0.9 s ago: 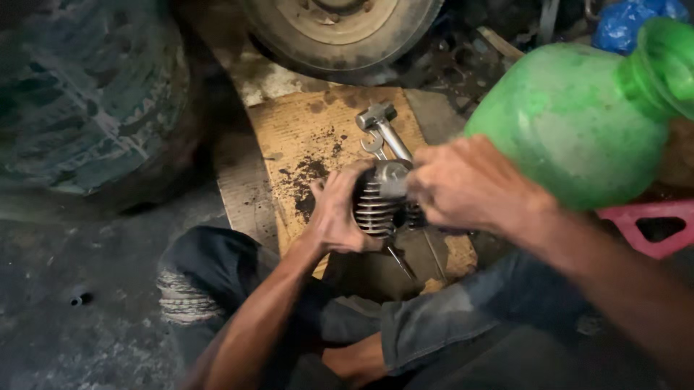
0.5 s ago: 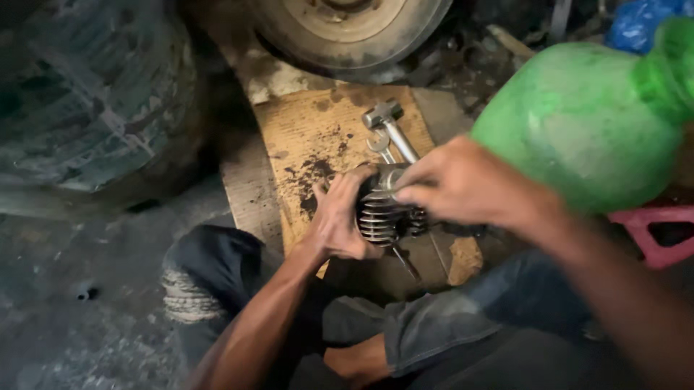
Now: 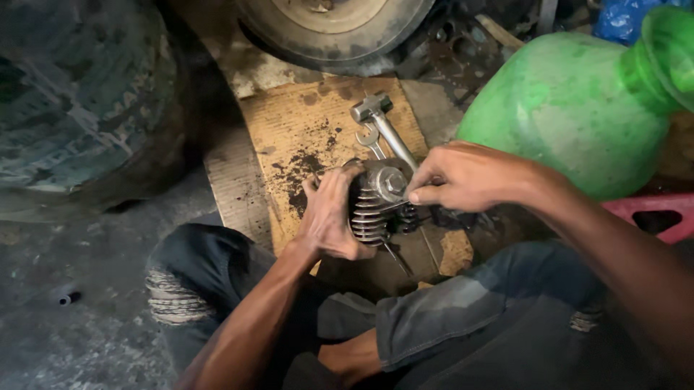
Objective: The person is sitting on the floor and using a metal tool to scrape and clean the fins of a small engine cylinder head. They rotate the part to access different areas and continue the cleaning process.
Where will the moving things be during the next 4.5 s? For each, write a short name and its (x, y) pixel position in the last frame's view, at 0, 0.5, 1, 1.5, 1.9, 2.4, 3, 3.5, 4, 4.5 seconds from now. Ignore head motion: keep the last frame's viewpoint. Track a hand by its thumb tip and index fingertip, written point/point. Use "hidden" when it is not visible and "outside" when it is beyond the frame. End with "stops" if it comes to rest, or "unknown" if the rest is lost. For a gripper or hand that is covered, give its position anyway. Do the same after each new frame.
finned engine cylinder head: (381, 203) (379, 197) (374, 190) (372, 193) (372, 192) (369, 191) (370, 191) (368, 187) (366, 193) (367, 196)
flat metal scraper blade: (402, 203) (395, 193) (390, 187) (386, 188) (394, 180) (380, 197) (384, 190) (389, 176) (369, 196) (372, 193)
left hand: (369, 248)/(361, 168) (373, 240)/(352, 164) (374, 236)/(347, 161) (373, 236)/(344, 160) (368, 238)/(342, 163) (369, 239)/(341, 161) (368, 237)/(343, 161) (369, 234)/(336, 158) (371, 234)/(344, 161) (374, 240)/(342, 162)
right hand: (405, 205)/(408, 198) (404, 191)/(402, 180) (397, 185)/(398, 177) (393, 185)/(393, 174) (399, 182)/(399, 171) (399, 190)/(403, 179) (402, 182)/(407, 168) (386, 177)/(394, 160) (384, 183)/(394, 174) (380, 192)/(384, 177)

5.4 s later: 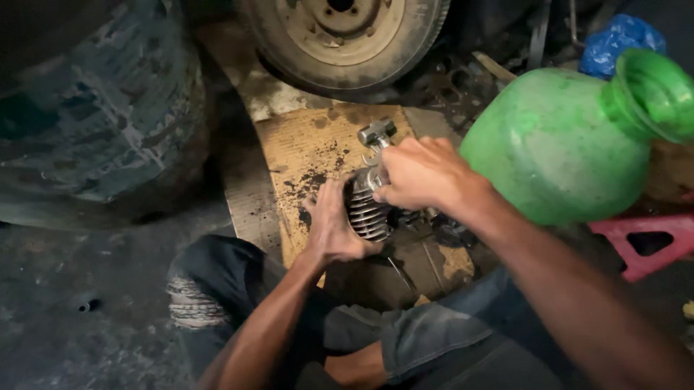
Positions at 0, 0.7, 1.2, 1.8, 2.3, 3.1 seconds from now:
right hand: (385, 198)/(404, 182) (378, 199)/(400, 182) (382, 188)/(399, 170) (390, 203)/(402, 198) (383, 191)/(396, 188) (387, 206)/(397, 200)

